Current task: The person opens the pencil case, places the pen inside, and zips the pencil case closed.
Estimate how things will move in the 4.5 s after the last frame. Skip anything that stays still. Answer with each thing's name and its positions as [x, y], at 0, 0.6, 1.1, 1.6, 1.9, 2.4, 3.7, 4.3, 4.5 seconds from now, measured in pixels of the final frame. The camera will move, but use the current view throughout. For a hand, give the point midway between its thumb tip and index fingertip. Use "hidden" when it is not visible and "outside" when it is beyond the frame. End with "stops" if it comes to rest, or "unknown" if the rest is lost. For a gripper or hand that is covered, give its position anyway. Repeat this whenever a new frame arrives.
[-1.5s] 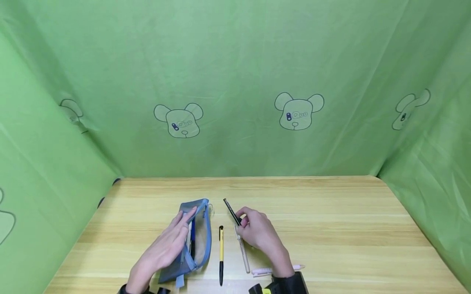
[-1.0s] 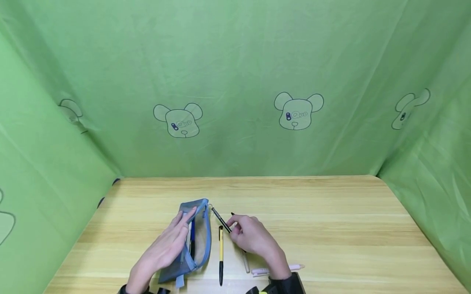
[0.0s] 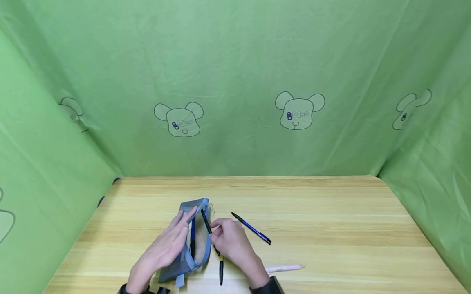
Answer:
black pen: [210, 233] [197, 237] stops
blue pen with black ends: [252, 229] [252, 229] [252, 229] [252, 229] [252, 229] [253, 229] [250, 221] [242, 225] [241, 227]
right hand: [212, 230] [206, 232] [217, 224] [245, 218] [253, 222] [257, 229] [251, 223] [244, 227] [242, 229]

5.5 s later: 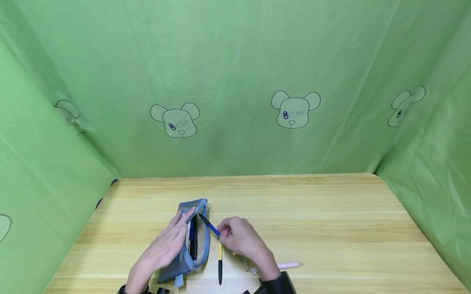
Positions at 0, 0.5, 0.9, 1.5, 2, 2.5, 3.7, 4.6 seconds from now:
blue pen with black ends: [218, 234] [212, 233] [207, 234] [199, 238] [192, 238] stops
beige pen with white cap: [246, 265] [246, 265] [246, 265] [246, 265] [246, 265] [246, 265] [246, 265] [239, 243]
right hand: [223, 235] [215, 235] [209, 234] [199, 234] [204, 228] [227, 219] [238, 226] [239, 234]

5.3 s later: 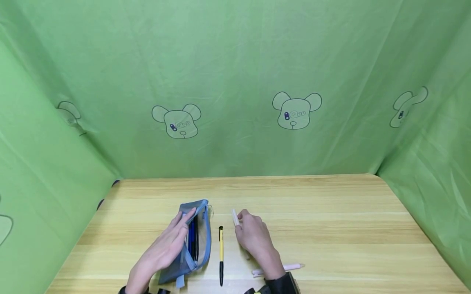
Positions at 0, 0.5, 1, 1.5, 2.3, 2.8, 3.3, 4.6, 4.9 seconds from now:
beige pen with white cap: [241, 234] [238, 231] [232, 229] [223, 232] [211, 237] [203, 237] [194, 235] [198, 238] [198, 238]
right hand: [240, 221] [237, 218] [232, 222] [222, 226] [214, 231] [205, 231] [196, 233] [220, 224] [229, 221]

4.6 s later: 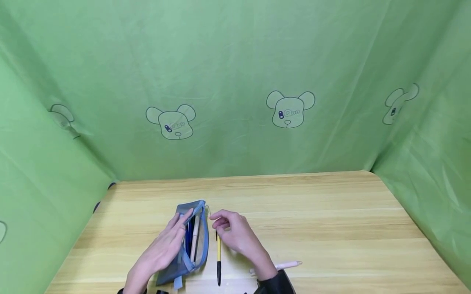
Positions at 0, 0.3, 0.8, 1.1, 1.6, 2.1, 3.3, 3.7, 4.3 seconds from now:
pale pink pen: [276, 267] [276, 267] [276, 267] [276, 267] [276, 267] [271, 269] [267, 255] [258, 247] [248, 238]
right hand: [216, 224] [226, 221] [236, 238] [245, 253] [265, 267] [271, 263] [264, 251] unknown

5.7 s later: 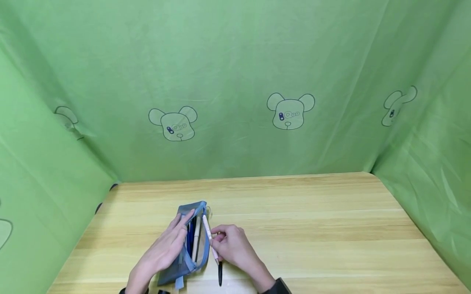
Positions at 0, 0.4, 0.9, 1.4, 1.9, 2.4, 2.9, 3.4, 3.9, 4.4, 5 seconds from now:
pale pink pen: [210, 240] [203, 237] [192, 237] stops
yellow and black pen: [220, 260] [220, 260] [220, 260] [220, 260] [220, 260] [221, 255] [224, 254] [231, 248] [242, 238] [240, 235] [221, 240]
right hand: [211, 237] [205, 235] [197, 232] [218, 221] [221, 232] [222, 241] [225, 243] [230, 238] [241, 232] [238, 229] [220, 237]

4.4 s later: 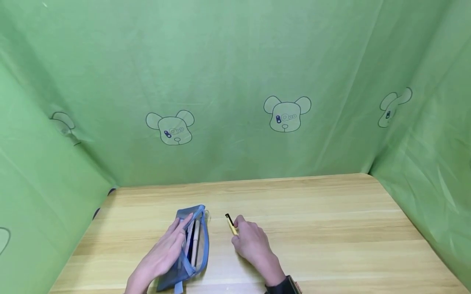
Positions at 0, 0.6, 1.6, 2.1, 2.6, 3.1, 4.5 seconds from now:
yellow and black pen: [238, 238] [218, 244] [198, 244] hidden hidden hidden hidden
right hand: [236, 232] [219, 240] [197, 238] [198, 233] [215, 222] [216, 219] unknown

